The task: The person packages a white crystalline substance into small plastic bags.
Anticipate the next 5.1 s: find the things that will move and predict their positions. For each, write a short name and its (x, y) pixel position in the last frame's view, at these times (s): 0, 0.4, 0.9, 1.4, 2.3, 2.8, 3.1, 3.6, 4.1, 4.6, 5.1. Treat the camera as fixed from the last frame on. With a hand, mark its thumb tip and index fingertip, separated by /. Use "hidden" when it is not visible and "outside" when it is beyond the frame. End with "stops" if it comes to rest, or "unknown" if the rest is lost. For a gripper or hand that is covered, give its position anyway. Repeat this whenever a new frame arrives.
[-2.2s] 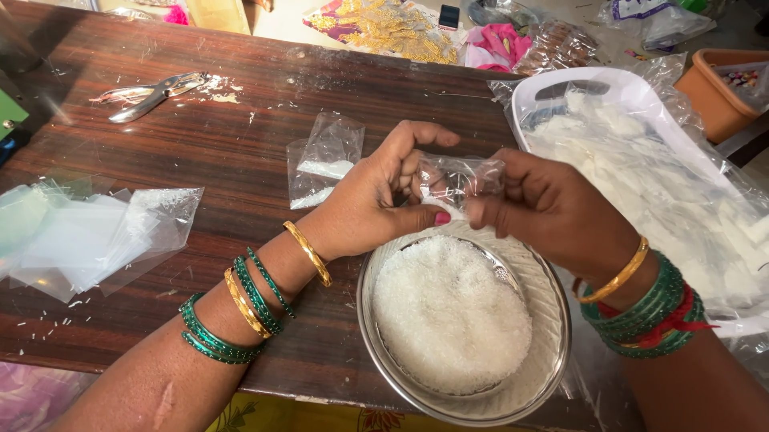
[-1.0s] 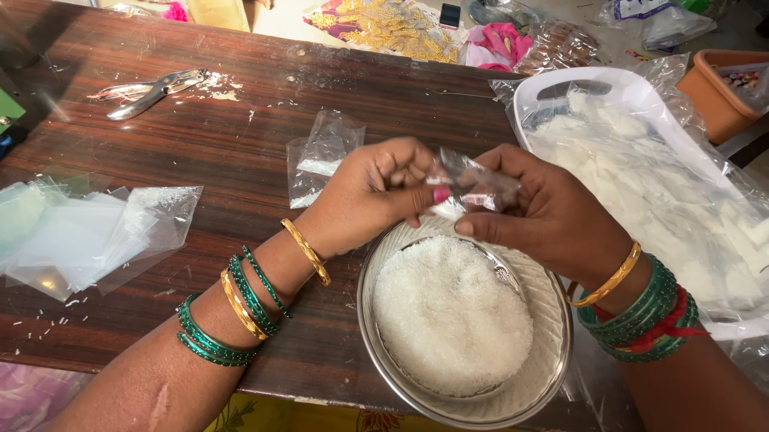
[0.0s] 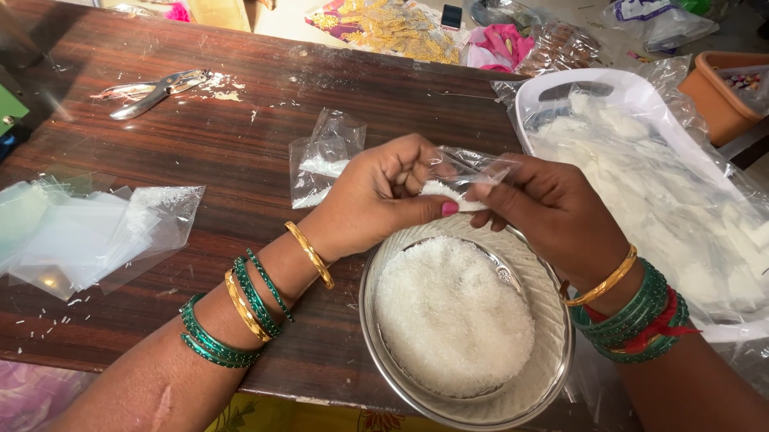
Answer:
small clear plastic bag: (463, 180) (413, 147) (321, 174) stops
small clear plastic bag: hidden (365, 253) (365, 253) (366, 251) (464, 173) (467, 167) (466, 157) (455, 162) (476, 164) (463, 198) (460, 194)
left hand: (447, 208)/(446, 177) (394, 155)/(398, 139) (322, 190)/(309, 142) (361, 277)/(377, 227) (426, 177)/(418, 174) (438, 177)/(431, 180) (439, 166)/(412, 125) (473, 219)/(451, 192) (444, 185)/(448, 180) (450, 197)/(430, 200) (441, 188)/(427, 193)
right hand: (484, 192)/(471, 192) (511, 179)/(503, 171) (529, 200)/(524, 193) (519, 179)/(515, 174) (494, 187)/(465, 157) (480, 191)/(485, 195) (489, 180)/(494, 191) (488, 193)/(474, 200) (485, 192)/(463, 190) (472, 205)/(458, 180) (469, 244)/(465, 232)

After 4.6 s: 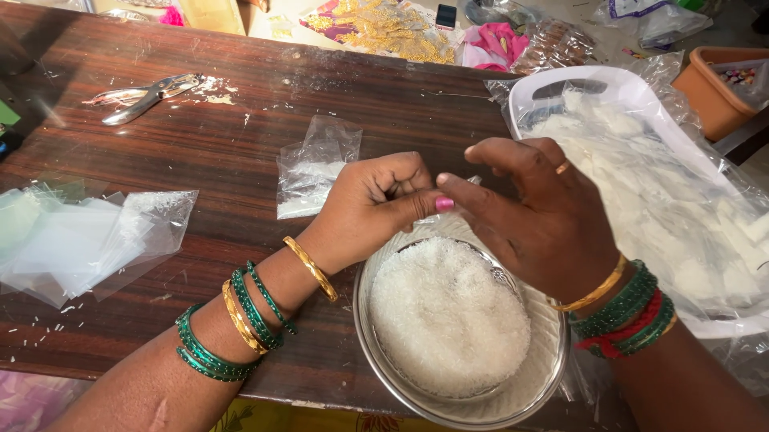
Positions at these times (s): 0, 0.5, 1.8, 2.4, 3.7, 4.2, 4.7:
small clear plastic bag: (454, 202) (451, 198) (429, 212) (434, 204) (438, 215) (424, 219) (429, 185)
left hand: (440, 201)/(421, 204) (432, 192)/(417, 197) (425, 232)/(462, 167) (430, 230)/(458, 172) (437, 242)/(465, 189) (438, 247)/(463, 189) (442, 201)/(458, 171)
right hand: (462, 209)/(447, 185) (460, 248)/(456, 236) (454, 261)/(411, 221) (522, 262)/(502, 264) (507, 269)/(487, 260) (467, 233)/(446, 203) (491, 264)/(481, 256)

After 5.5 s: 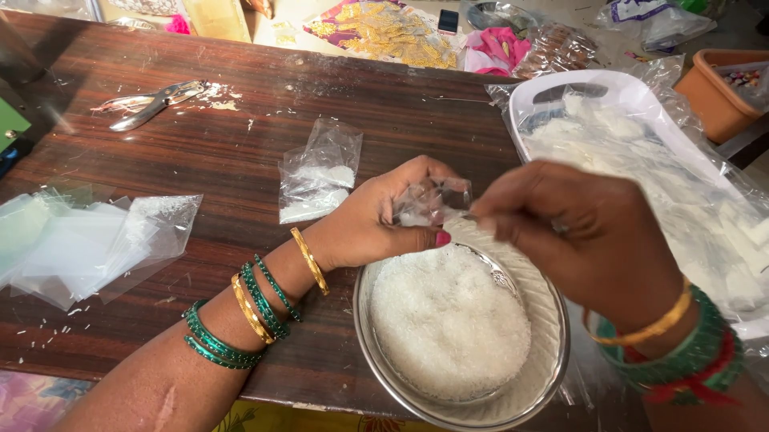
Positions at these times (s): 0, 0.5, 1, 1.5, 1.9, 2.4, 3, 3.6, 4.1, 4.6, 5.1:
small clear plastic bag: (430, 202) (435, 199) (451, 184) (435, 142) (435, 153) (447, 156) (409, 162) (342, 199) stops
small clear plastic bag: hidden hidden hidden hidden hidden hidden hidden hidden (537, 219) (465, 185) (448, 203)
left hand: (444, 243)/(463, 189) (448, 217)/(466, 191) (439, 196)/(459, 198) (417, 155)/(427, 164) (422, 162)/(420, 174) (430, 168)/(443, 166) (385, 186)/(383, 186) (342, 188)/(338, 150) (418, 183)/(410, 166) (439, 207)/(441, 195) (430, 219)/(418, 220)
right hand: (487, 238)/(478, 227) (517, 202)/(476, 181) (478, 199)/(487, 196) (449, 222)/(478, 198) (469, 212)/(473, 212) (462, 217)/(464, 199) (514, 188)/(515, 177) (552, 248)/(559, 243) (557, 214)/(554, 209) (498, 172)/(498, 176) (435, 230)/(419, 213)

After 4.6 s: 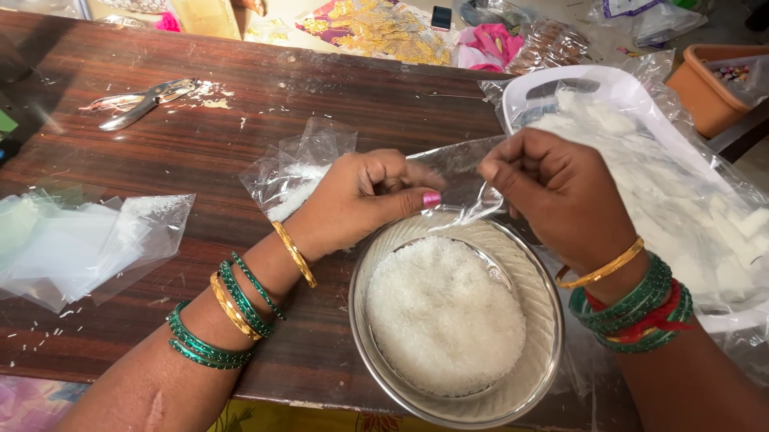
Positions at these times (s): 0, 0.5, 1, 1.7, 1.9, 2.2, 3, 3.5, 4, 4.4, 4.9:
small clear plastic bag: (457, 182) (440, 201) (426, 215) (429, 222) (426, 220) (423, 216) (427, 221) (424, 216) (425, 213) (419, 230) (420, 231)
left hand: (431, 204)/(434, 192) (423, 217)/(411, 217) (409, 205)/(422, 192) (425, 249)/(469, 162) (420, 240)/(465, 172) (421, 236)/(443, 201) (426, 239)/(447, 200) (429, 233)/(450, 202) (438, 236)/(452, 203) (444, 267)/(451, 227) (442, 277)/(455, 232)
right hand: (489, 169)/(489, 173) (426, 227)/(410, 210) (455, 249)/(449, 240) (453, 251)/(406, 228) (458, 259)/(407, 227) (457, 255)/(427, 227) (475, 256)/(444, 231) (458, 351)/(445, 299) (473, 301)/(458, 296) (474, 244)/(449, 223) (455, 232)/(440, 209)

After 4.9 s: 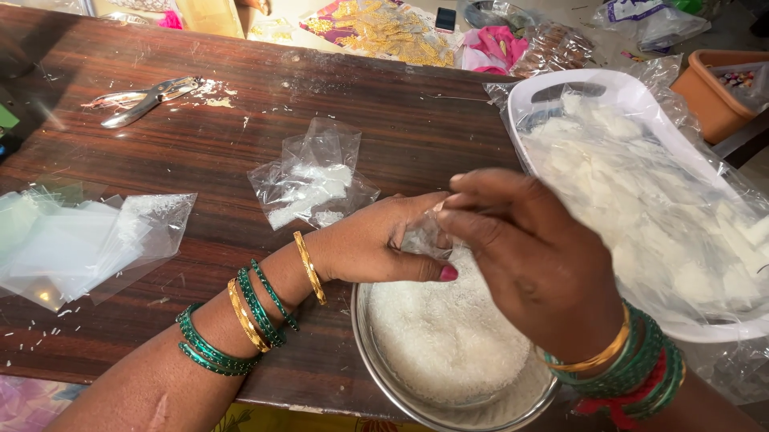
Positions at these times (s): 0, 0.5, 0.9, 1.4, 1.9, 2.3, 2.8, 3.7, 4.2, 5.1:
small clear plastic bag: (427, 234) (439, 216) (445, 224) (464, 203) (475, 206) (464, 222) (465, 232) (462, 229) (463, 225) (455, 212)
left hand: (447, 280)/(461, 235) (431, 203)/(452, 239) (454, 248)/(454, 236) (440, 201)/(456, 214) (446, 204)/(457, 214) (447, 218)/(450, 226) (450, 234)/(444, 237) (447, 227)/(457, 225) (446, 219)/(449, 229) (439, 205)/(457, 199)
right hand: (463, 236)/(448, 213) (476, 248)/(446, 204) (475, 249)/(483, 232) (521, 241)/(516, 228) (449, 340)/(439, 329) (504, 233)/(491, 221) (499, 222)/(486, 211) (520, 236)/(481, 216) (494, 248)/(500, 230) (462, 247)/(484, 208)

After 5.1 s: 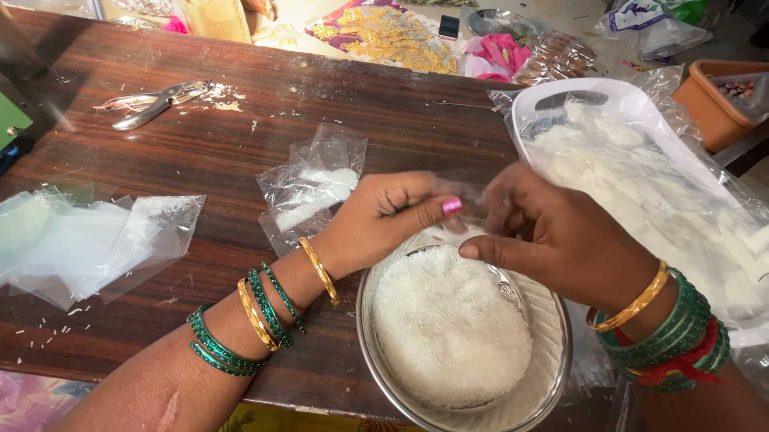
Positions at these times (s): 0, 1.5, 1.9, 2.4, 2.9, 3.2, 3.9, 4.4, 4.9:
small clear plastic bag: (291, 233) (291, 233) (291, 233) (322, 222) (325, 201) (325, 201) (325, 201) hidden hidden
small clear plastic bag: (463, 216) (333, 186) (295, 224) (298, 200) (324, 189) (320, 192) (314, 198) (332, 180) (351, 141)
stack of filled plastic bags: (335, 162) (335, 162) (335, 162) (335, 162) (335, 162) (335, 162) (335, 162) (350, 163) (366, 132)
left hand: (447, 208)/(465, 203) (318, 186)/(326, 175) (277, 232)/(282, 208) (281, 213)/(285, 197) (308, 165)/(321, 147) (287, 177)/(298, 175) (302, 182)/(306, 174) (330, 230)/(349, 146) (359, 174)/(371, 125)
right hand: (470, 251)/(491, 213) (474, 232)/(478, 230) (473, 232)/(480, 230) (474, 232)/(481, 226) (467, 237)/(475, 227) (467, 237)/(473, 228) (482, 230)/(484, 226) (501, 210)/(505, 210) (494, 209)/(501, 210)

